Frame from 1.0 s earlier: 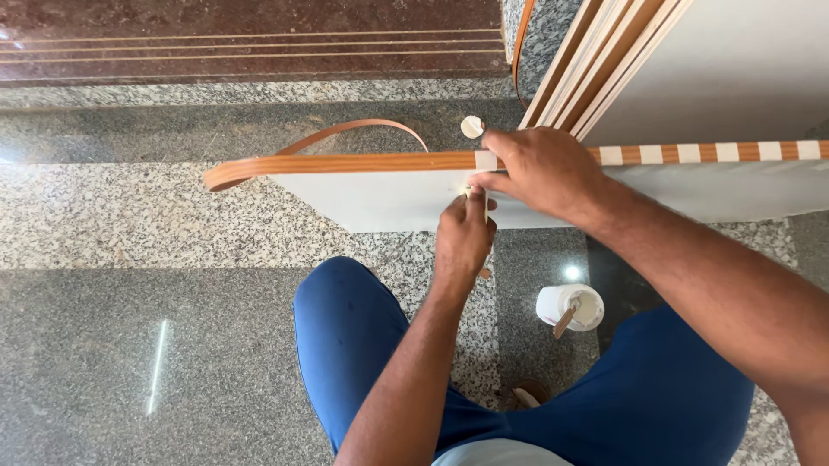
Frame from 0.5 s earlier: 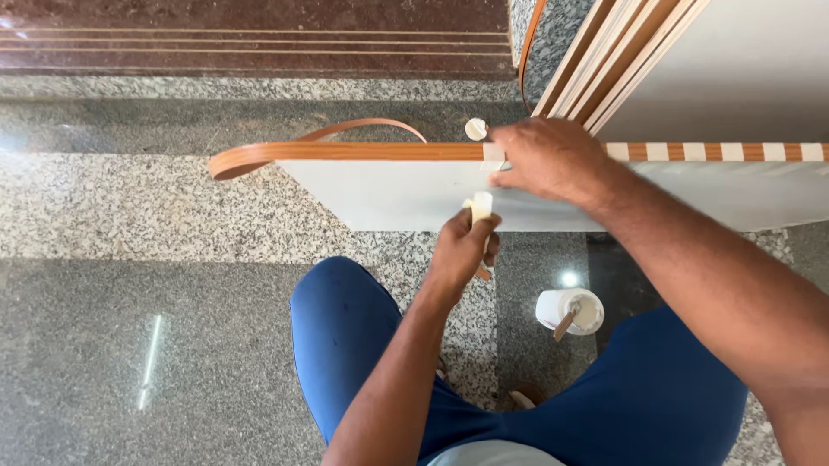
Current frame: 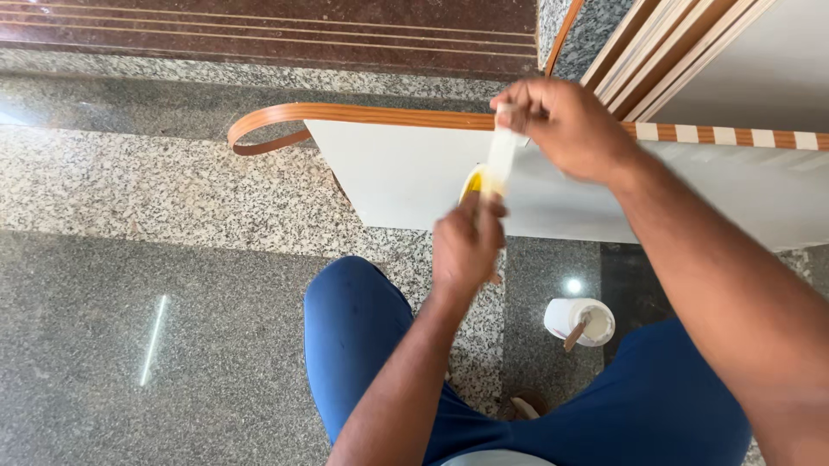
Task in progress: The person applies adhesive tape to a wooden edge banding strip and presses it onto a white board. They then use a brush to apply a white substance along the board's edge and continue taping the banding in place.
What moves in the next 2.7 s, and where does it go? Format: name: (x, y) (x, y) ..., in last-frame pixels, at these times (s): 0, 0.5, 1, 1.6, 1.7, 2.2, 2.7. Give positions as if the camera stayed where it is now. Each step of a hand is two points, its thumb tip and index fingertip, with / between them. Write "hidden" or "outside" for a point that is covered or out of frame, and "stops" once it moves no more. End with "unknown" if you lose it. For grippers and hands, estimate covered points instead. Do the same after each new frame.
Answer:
roll of masking tape: (479, 188) (468, 177) (469, 193) (476, 191) (507, 237) (297, 307) (352, 335)
left hand: (492, 197)/(501, 213) (472, 183)/(486, 199) (476, 179)/(487, 208) (478, 183)/(495, 207) (494, 190)/(511, 213) (311, 286)/(322, 309) (351, 316)/(344, 326)
right hand: (498, 126)/(504, 129) (473, 107)/(485, 105) (473, 144)/(467, 150) (471, 174)/(498, 139) (470, 172)/(499, 135) (449, 186)/(452, 111) (364, 194)/(320, 139)

